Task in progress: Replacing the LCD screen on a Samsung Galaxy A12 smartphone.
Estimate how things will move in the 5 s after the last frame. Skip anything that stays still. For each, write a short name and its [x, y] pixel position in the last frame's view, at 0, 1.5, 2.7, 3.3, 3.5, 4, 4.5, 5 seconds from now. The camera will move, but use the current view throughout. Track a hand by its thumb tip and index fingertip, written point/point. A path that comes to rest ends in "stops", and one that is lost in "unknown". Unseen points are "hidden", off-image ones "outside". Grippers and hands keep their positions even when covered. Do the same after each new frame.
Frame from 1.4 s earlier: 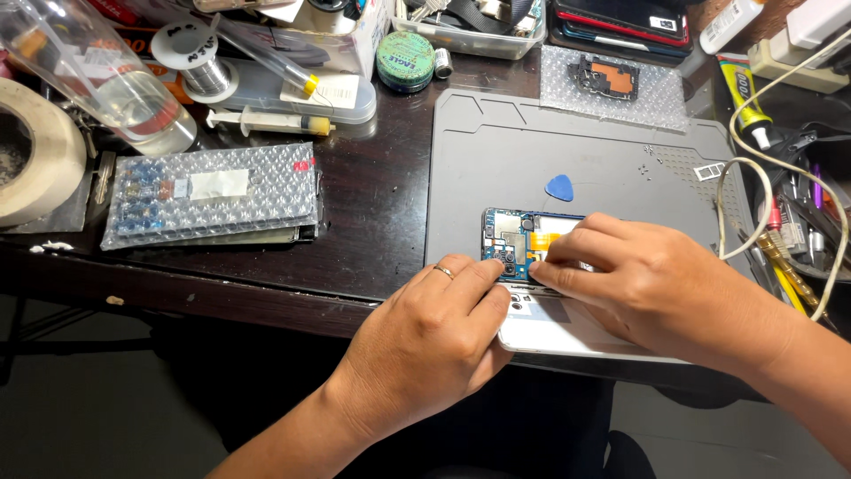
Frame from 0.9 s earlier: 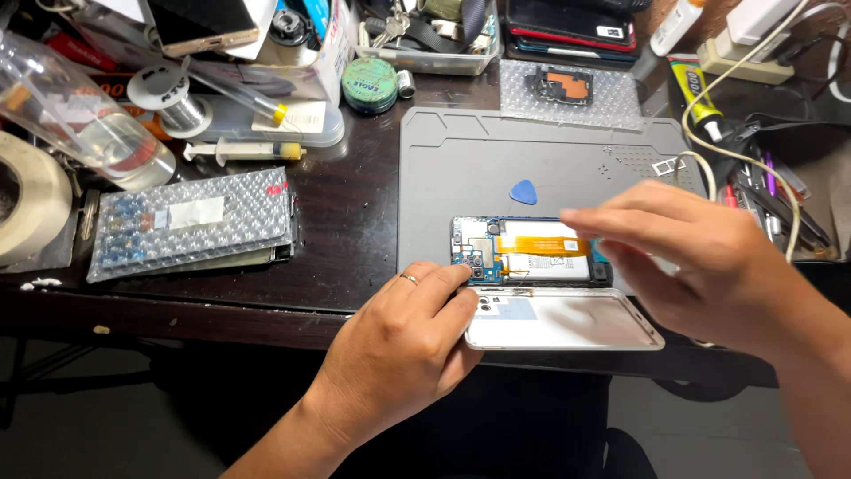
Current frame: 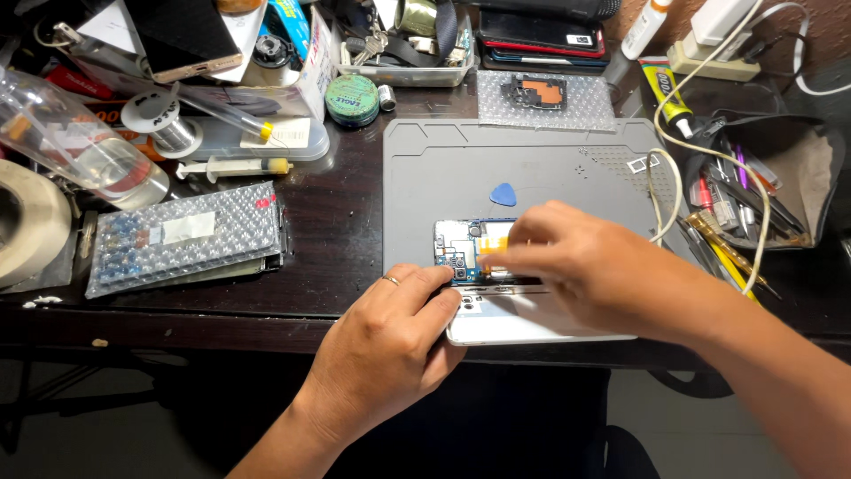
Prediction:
smartphone body with black screen: [508, 250] [517, 293] [512, 298] [510, 297] [509, 300] [518, 301] stops
white phone back cover: [537, 315] [522, 257] [517, 262] [515, 261] [514, 263] [522, 266] stops
left hand: [446, 321]/[452, 302] [460, 300]/[472, 219] [454, 309]/[479, 182] [453, 308]/[478, 186] [454, 305]/[485, 193] [463, 303]/[503, 190] [487, 312]/[513, 189] [486, 312]/[496, 203]
right hand: [505, 300]/[480, 273] [559, 307]/[526, 231] [563, 304]/[519, 223] [561, 304]/[519, 226] [562, 311]/[515, 228] [558, 314]/[522, 230] [562, 311]/[521, 219] [562, 329]/[519, 214]

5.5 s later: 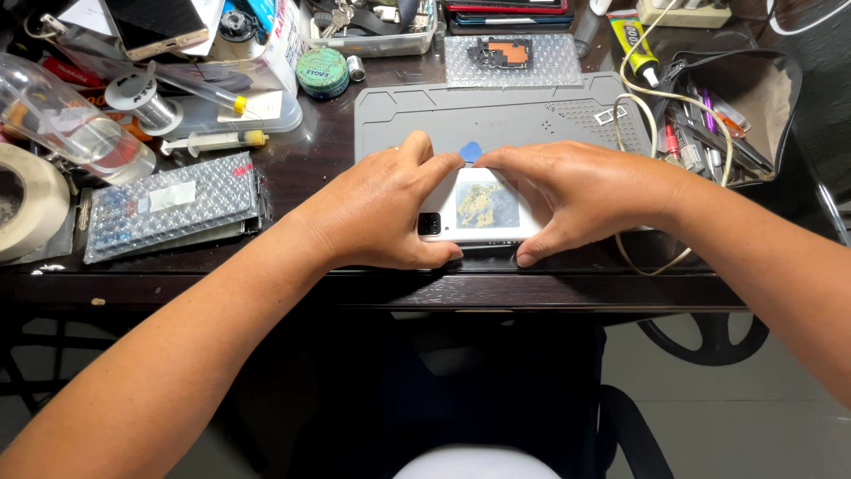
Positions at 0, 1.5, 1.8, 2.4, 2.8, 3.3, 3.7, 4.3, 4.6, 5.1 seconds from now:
smartphone body with black screen: [484, 243] [459, 129] [450, 115] [448, 110] [428, 108] [428, 116] [438, 116] [450, 116] [454, 115] [453, 122]
white phone back cover: [485, 204] [470, 95] [460, 94] [454, 102] [433, 101] [435, 106] [447, 109] [462, 110] stops
white charging cable: [649, 122] [649, 122] [649, 122] [649, 122] [620, 207] [628, 222] [543, 122] [529, 134] [526, 136] [523, 146]
left hand: [454, 258]/[460, 163] [492, 144]/[489, 99] [481, 134]/[472, 87] [475, 131]/[458, 85] [430, 103]/[441, 116] [412, 96]/[432, 107] [432, 105]/[456, 123] [461, 118]/[467, 129] [468, 121]/[471, 121] [478, 129]/[473, 131]
right hand: [523, 264]/[475, 167] [523, 175]/[455, 102] [498, 167]/[470, 70] [491, 147]/[455, 102] [601, 166]/[586, 151] [600, 146]/[594, 141] [520, 212]/[530, 153] [522, 204]/[519, 187] [520, 204]/[519, 183] [534, 195]/[518, 177]

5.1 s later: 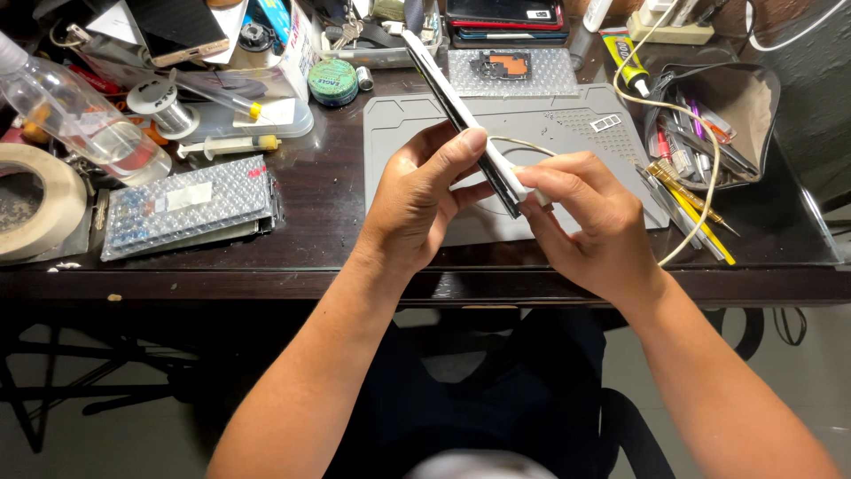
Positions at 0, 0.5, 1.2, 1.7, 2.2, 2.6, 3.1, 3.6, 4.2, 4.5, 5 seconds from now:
smartphone body with black screen: [457, 128] [428, 118] [411, 114] [416, 118] [420, 116] [423, 116] [437, 148] [443, 134] [500, 125] [538, 119] [588, 59]
white phone back cover: [467, 117] [438, 99] [420, 90] [422, 92] [429, 93] [432, 98] [430, 125] [439, 88] [545, 93] [567, 54] outside
white charging cable: [525, 144] [585, 181] [519, 234] [559, 168] [565, 167] [548, 169] [509, 265] [522, 236] [540, 251] [544, 269] [555, 256]
left hand: [481, 133]/[476, 136] [440, 115]/[461, 119] [419, 114]/[441, 94] [434, 125]/[441, 96] [442, 130]/[448, 99] [451, 136]/[448, 107] [482, 180]/[431, 129] [504, 179]/[425, 121] [543, 175]/[451, 105] [558, 177]/[485, 98] [602, 139]/[532, 33]
right hand: [532, 196]/[518, 178] [598, 163]/[606, 114] [515, 198]/[520, 185] [523, 194]/[520, 188] [526, 195]/[522, 189] [520, 208]/[520, 188] [491, 152]/[477, 135] [490, 147]/[481, 138] [551, 138]/[551, 134] [590, 140]/[591, 138] [634, 90]/[628, 95]

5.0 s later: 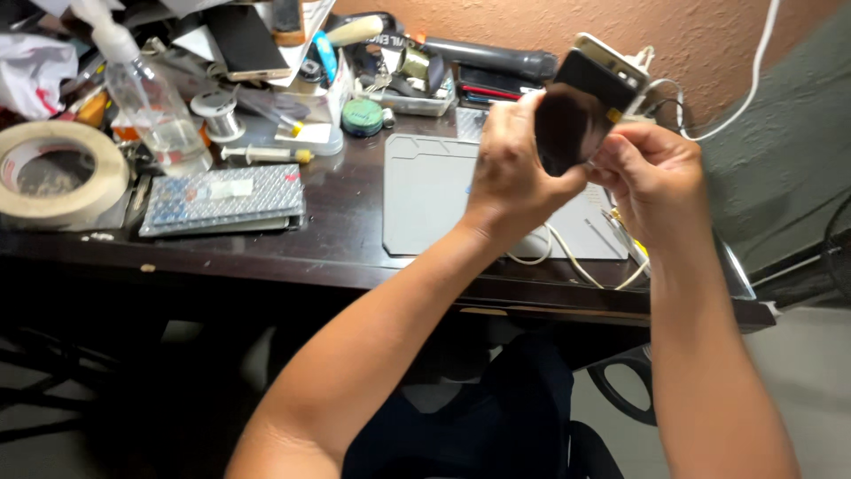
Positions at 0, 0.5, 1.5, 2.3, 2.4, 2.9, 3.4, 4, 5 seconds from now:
smartphone body with black screen: [581, 113] [568, 89] [557, 107] [558, 107] [559, 105] [556, 108] [550, 111] stops
white phone back cover: [614, 63] [601, 32] [585, 57] [587, 58] [588, 60] [584, 63] [579, 64] stops
white charging cable: [558, 243] [555, 222] [559, 215] [547, 217] [546, 216] [549, 218] [555, 219] [568, 222] [567, 219]
left hand: [589, 169]/[543, 91] [579, 139]/[541, 62] [576, 155]/[537, 83] [561, 153]/[524, 81] [560, 154]/[525, 82] [561, 154]/[527, 82] [563, 159]/[530, 84] [565, 161]/[534, 87] [569, 160]/[536, 88]
right hand: [611, 138]/[606, 143] [599, 109]/[595, 112] [589, 126]/[578, 128] [584, 127]/[576, 130] [584, 127]/[576, 129] [581, 127]/[575, 131] [577, 126]/[571, 130] [583, 130]/[571, 128] [584, 128]/[573, 129]

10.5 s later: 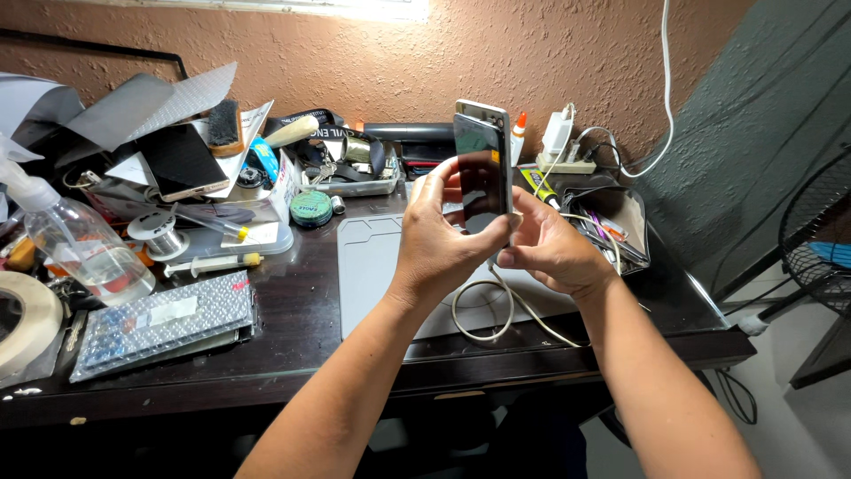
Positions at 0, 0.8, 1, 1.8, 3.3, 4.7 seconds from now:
white phone back cover: [487, 117] [518, 115] [509, 116] [488, 121] [505, 131] [502, 131]
left hand: [517, 220]/[469, 154] [520, 229]/[474, 165] [511, 229]/[467, 172] [488, 228]/[440, 183] [497, 237]/[457, 186] [497, 236]/[458, 188]
right hand: [494, 258]/[478, 186] [499, 261]/[488, 193] [498, 255]/[486, 192] [512, 194]/[504, 181] [508, 194]/[508, 197] [508, 197]/[509, 197]

